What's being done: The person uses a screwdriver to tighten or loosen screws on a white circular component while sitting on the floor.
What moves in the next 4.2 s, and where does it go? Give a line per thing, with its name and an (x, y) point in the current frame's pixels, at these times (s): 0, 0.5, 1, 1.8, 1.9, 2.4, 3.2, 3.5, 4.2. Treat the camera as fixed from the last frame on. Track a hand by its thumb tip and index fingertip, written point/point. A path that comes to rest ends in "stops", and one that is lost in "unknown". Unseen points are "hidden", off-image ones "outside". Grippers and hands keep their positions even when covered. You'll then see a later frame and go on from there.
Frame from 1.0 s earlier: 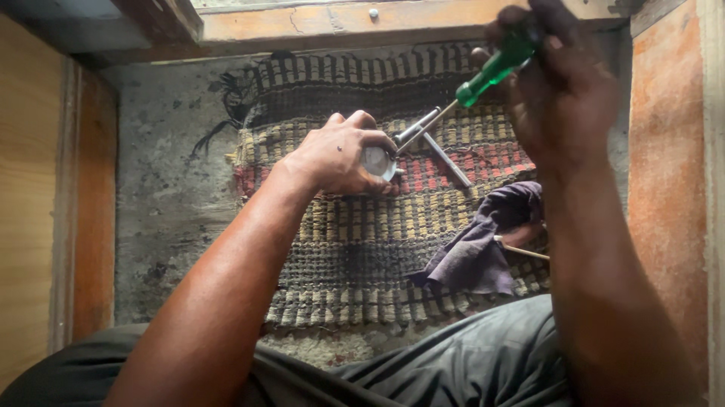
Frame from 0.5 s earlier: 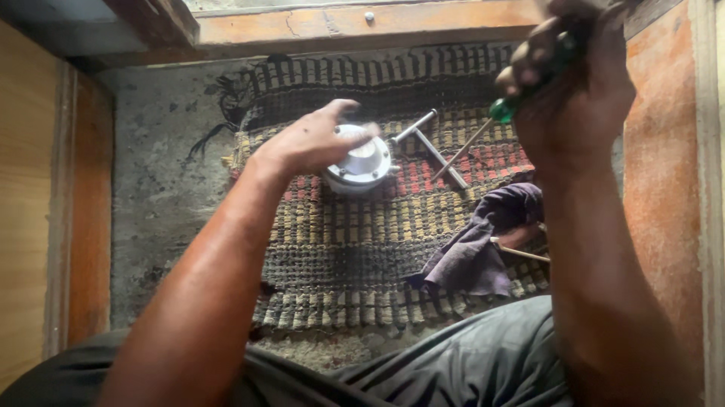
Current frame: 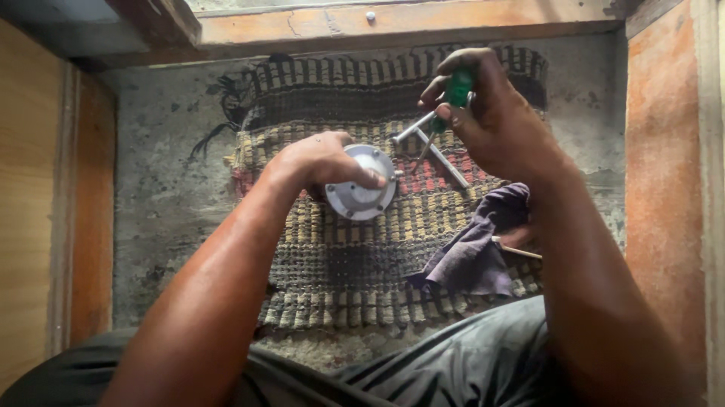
white circular metal component: (359, 182) (362, 171) (360, 152) (356, 166) (356, 165) (356, 164) (352, 136) (357, 142) (361, 157)
green-handled screwdriver: (439, 124) (451, 90) (465, 142) (445, 205) stops
left hand: (376, 182)/(352, 155) (381, 163)/(361, 146) (366, 133)/(353, 130) (365, 146)/(354, 143) (364, 145)/(355, 143) (366, 144)/(352, 142) (350, 112)/(333, 117) (359, 119)/(337, 124) (382, 137)/(337, 130)
right hand: (442, 112)/(445, 72) (458, 71)/(513, 17) (448, 124)/(447, 81) (383, 154)/(388, 152) (389, 149)/(384, 146) (384, 151)/(382, 145) (399, 141)/(400, 134) (370, 150)/(376, 128) (386, 167)/(388, 128)

